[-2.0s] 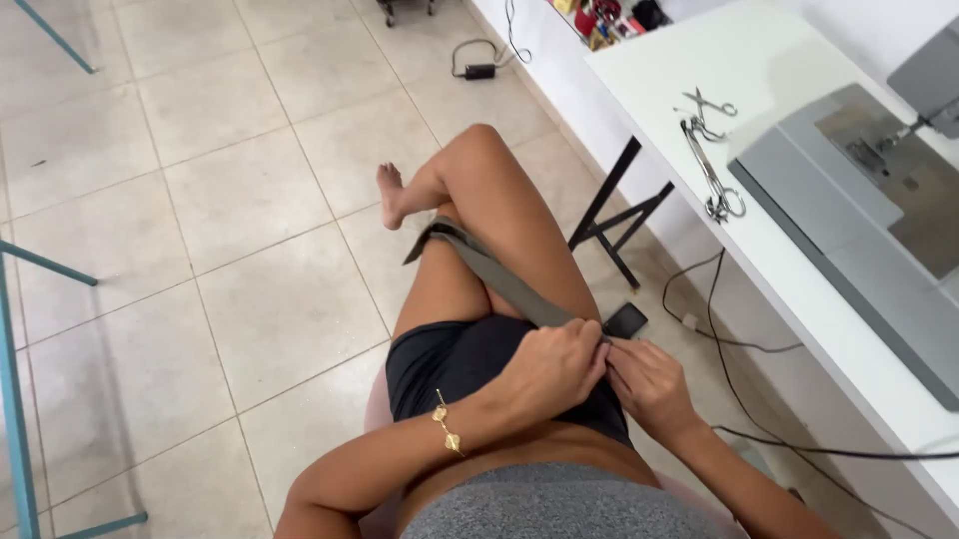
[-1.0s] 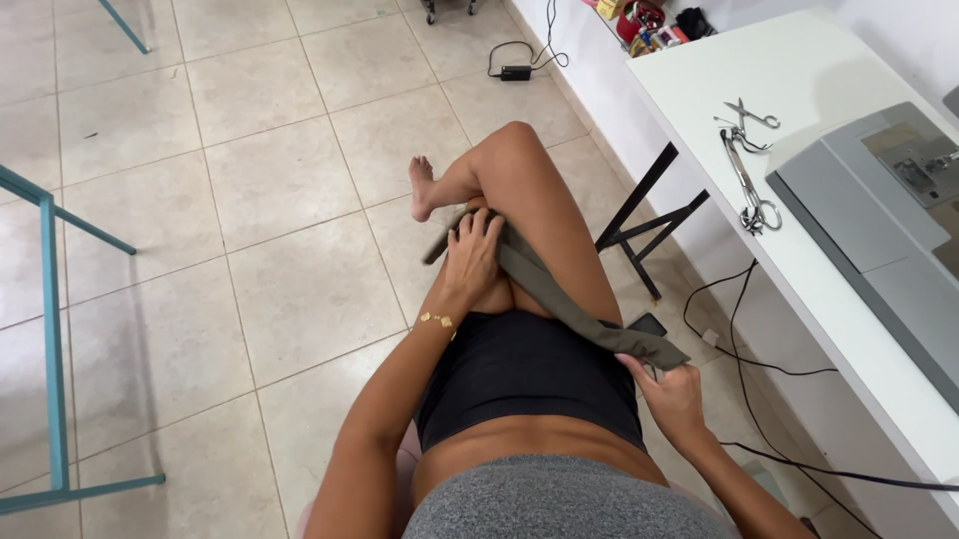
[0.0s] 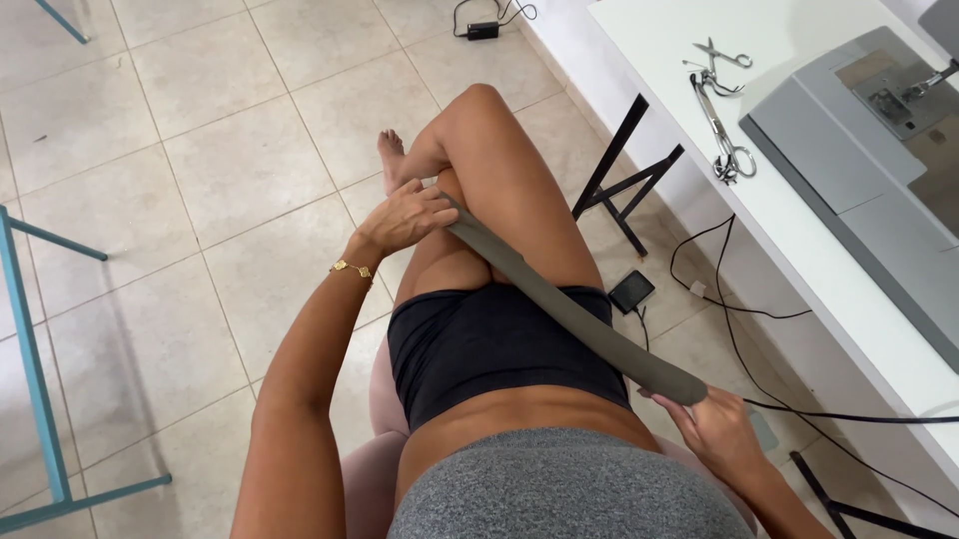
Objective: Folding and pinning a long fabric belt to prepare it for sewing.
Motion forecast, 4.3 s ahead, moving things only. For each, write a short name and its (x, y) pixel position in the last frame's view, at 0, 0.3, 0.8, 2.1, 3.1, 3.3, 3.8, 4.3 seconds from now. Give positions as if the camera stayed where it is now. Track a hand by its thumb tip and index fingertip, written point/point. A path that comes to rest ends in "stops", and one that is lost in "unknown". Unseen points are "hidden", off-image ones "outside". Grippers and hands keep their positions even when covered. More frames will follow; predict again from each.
long olive-green fabric belt: (551, 301) (568, 289) (596, 271) (503, 245) (479, 254) (508, 269) (534, 290) (490, 260)
left hand: (439, 207)/(437, 221) (432, 197)/(440, 202) (596, 257)/(579, 251) (607, 321)/(584, 308) (574, 295)/(562, 289) (454, 230)/(456, 224) (434, 239)/(426, 241) (382, 219)/(386, 220)
right hand: (658, 402)/(665, 394) (698, 392)/(714, 377) (662, 315)/(676, 315) (591, 312)/(593, 312) (574, 316)/(588, 314) (585, 323)/(594, 322) (628, 343)/(648, 334) (754, 323)/(755, 333)

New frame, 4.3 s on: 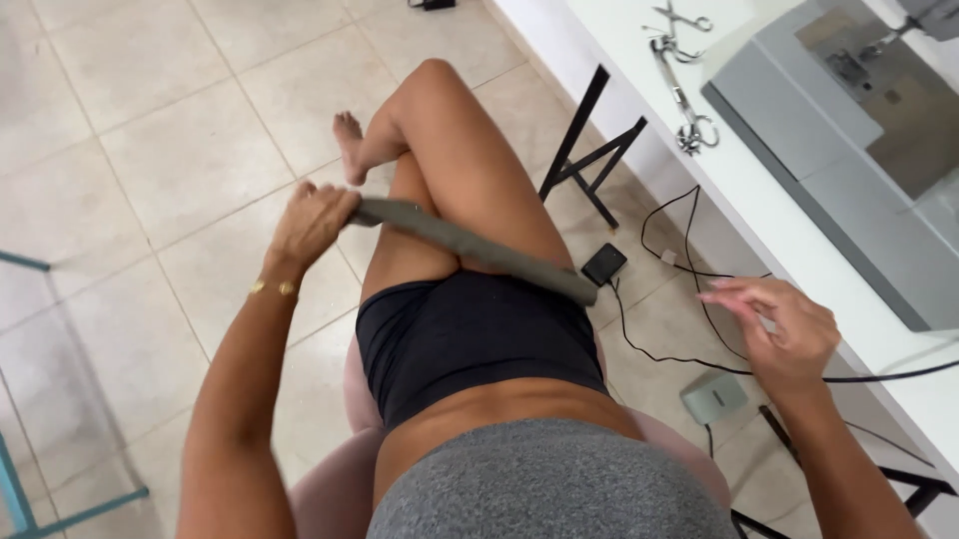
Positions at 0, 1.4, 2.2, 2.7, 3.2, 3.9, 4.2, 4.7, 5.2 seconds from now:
long olive-green fabric belt: (462, 243) (395, 73) (329, 75) (431, 99) (440, 121) (451, 107) (395, 48) (375, 132) (406, 173)
left hand: (345, 208)/(350, 209) (442, 100)/(429, 111) (403, 80)/(397, 86) (376, 57)/(384, 82) (374, 84)/(388, 110) (371, 66)/(372, 86) (438, 55)/(422, 80) (432, 115)/(424, 135) (402, 143)/(381, 180)
right hand: (727, 290)/(729, 299) (449, 76)/(440, 42) (401, 91)/(394, 98) (486, 139)/(495, 117) (496, 141)/(512, 138) (524, 128)/(536, 115) (437, 82)/(443, 81) (455, 186)/(458, 186) (454, 156)/(464, 180)

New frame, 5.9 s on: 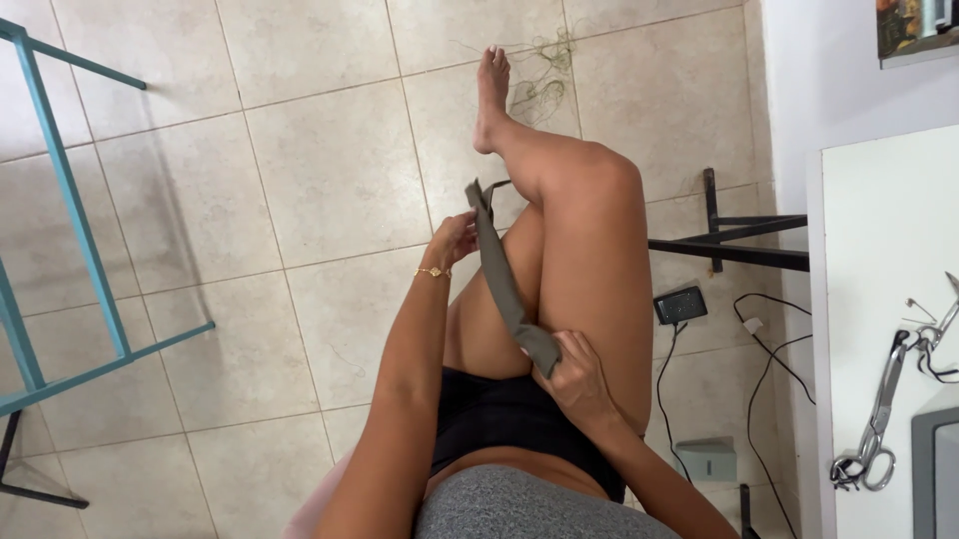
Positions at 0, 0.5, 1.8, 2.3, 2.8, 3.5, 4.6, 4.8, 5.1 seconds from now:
long olive-green fabric belt: (499, 275) (491, 256) (527, 254) (497, 251) (488, 254) (472, 261) (463, 301) (469, 286) (458, 274)
left hand: (476, 208)/(483, 218) (442, 166)/(447, 171) (561, 316)/(539, 322) (545, 323)/(531, 328) (509, 329)/(506, 326) (516, 329)/(505, 314) (462, 226)/(454, 242) (421, 199)/(434, 204) (382, 173)/(385, 180)
right hand: (539, 340)/(545, 365) (528, 354)/(550, 369) (562, 320)/(556, 314) (560, 335)/(563, 337) (528, 316)/(540, 336) (513, 317)/(526, 328) (512, 362)/(531, 380) (537, 364)/(550, 394) (546, 386)/(571, 401)

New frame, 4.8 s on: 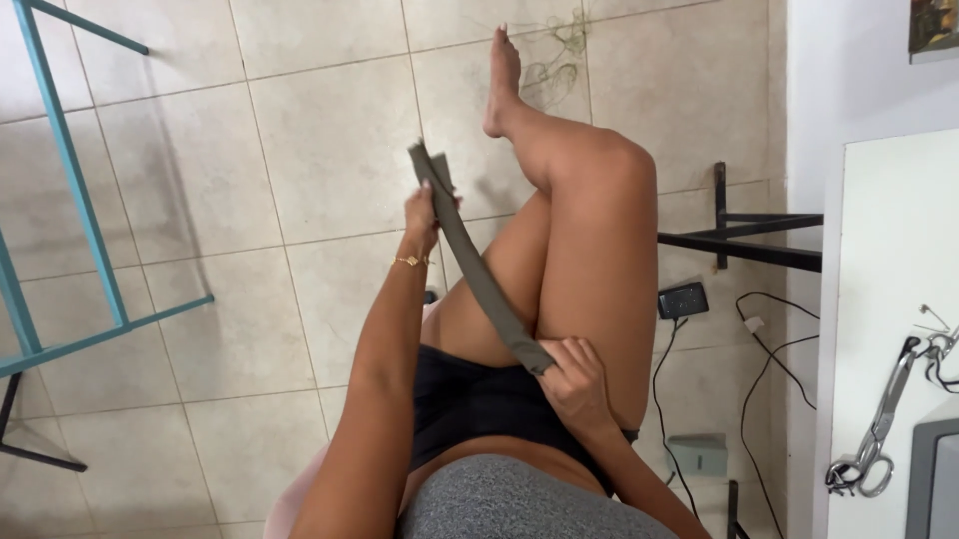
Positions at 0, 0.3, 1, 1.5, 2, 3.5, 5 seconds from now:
long olive-green fabric belt: (474, 269) (462, 257) (468, 261) (493, 289) (517, 272) (536, 240) (504, 236)
left hand: (427, 178)/(441, 185) (389, 150)/(392, 157) (348, 138)/(360, 146) (401, 176)/(404, 179) (580, 333)/(550, 330) (566, 315)/(550, 329) (535, 295)/(515, 301)
right hand: (539, 352)/(551, 382) (548, 374)/(572, 390) (605, 405)/(601, 404) (579, 410)/(603, 389) (572, 316)/(592, 307) (571, 323)/(579, 339) (526, 285)/(539, 308)

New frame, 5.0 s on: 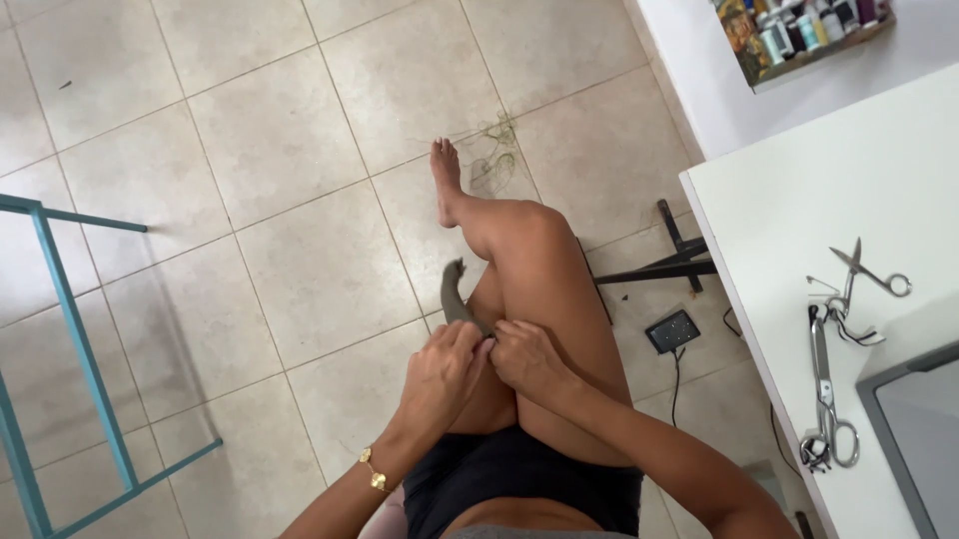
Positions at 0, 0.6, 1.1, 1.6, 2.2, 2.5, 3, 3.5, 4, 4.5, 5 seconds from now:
long olive-green fabric belt: (454, 304) (473, 302) (438, 301) (447, 293) (492, 337) (498, 346) (471, 325) (480, 335) (492, 326) (471, 314) (470, 313)
left hand: (488, 347)/(473, 357) (484, 345)/(474, 353) (484, 333)/(477, 342) (471, 326)/(459, 339) (432, 304)/(433, 324) (421, 251)/(454, 253) (364, 230)/(384, 225) (349, 230)/(367, 223) (493, 333)/(472, 364) (495, 365)/(480, 377) (503, 364)/(490, 376)
right hand: (489, 343)/(506, 362) (505, 346)/(503, 362) (491, 335)/(480, 338) (483, 311)/(472, 303) (568, 404)/(563, 388) (580, 428)/(576, 410) (568, 432)/(596, 432) (631, 455)/(637, 454) (548, 376)/(549, 374) (495, 373)/(499, 373) (512, 378)/(510, 367)

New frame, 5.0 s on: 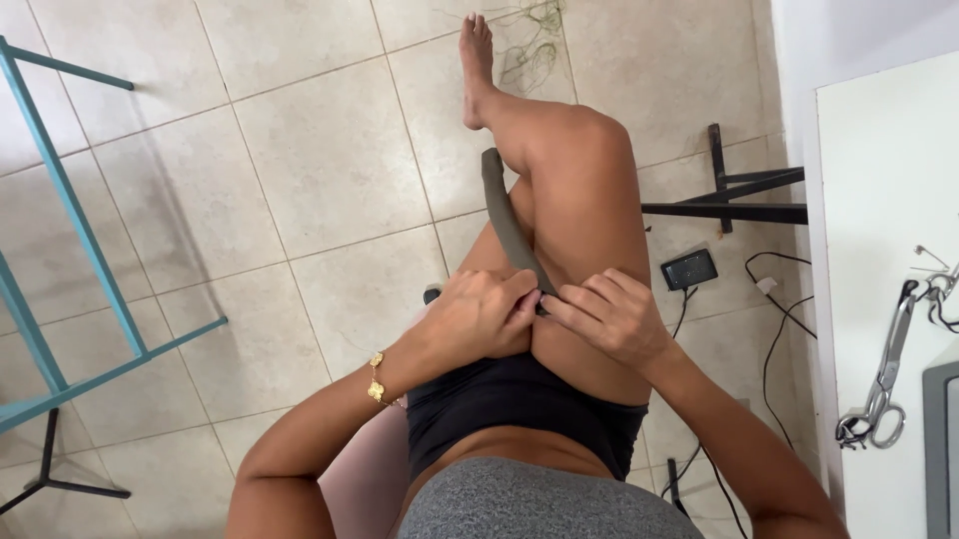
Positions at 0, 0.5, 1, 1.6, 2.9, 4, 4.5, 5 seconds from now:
long olive-green fabric belt: (506, 231) (486, 227) (489, 234) (485, 199) (500, 225) (492, 224) (537, 251) (484, 263)
left hand: (537, 293)/(519, 303) (526, 279)/(512, 285) (532, 281)/(514, 297) (518, 260)/(507, 244) (511, 259)/(502, 253) (519, 265)/(517, 271) (466, 248)/(477, 188) (366, 172)/(365, 182)
right hand: (548, 311)/(545, 298) (535, 300)/(537, 278) (532, 302)/(533, 271) (527, 257)/(518, 259) (531, 255)/(527, 262) (533, 259)/(536, 265) (645, 301)/(654, 310) (633, 373)/(648, 367)

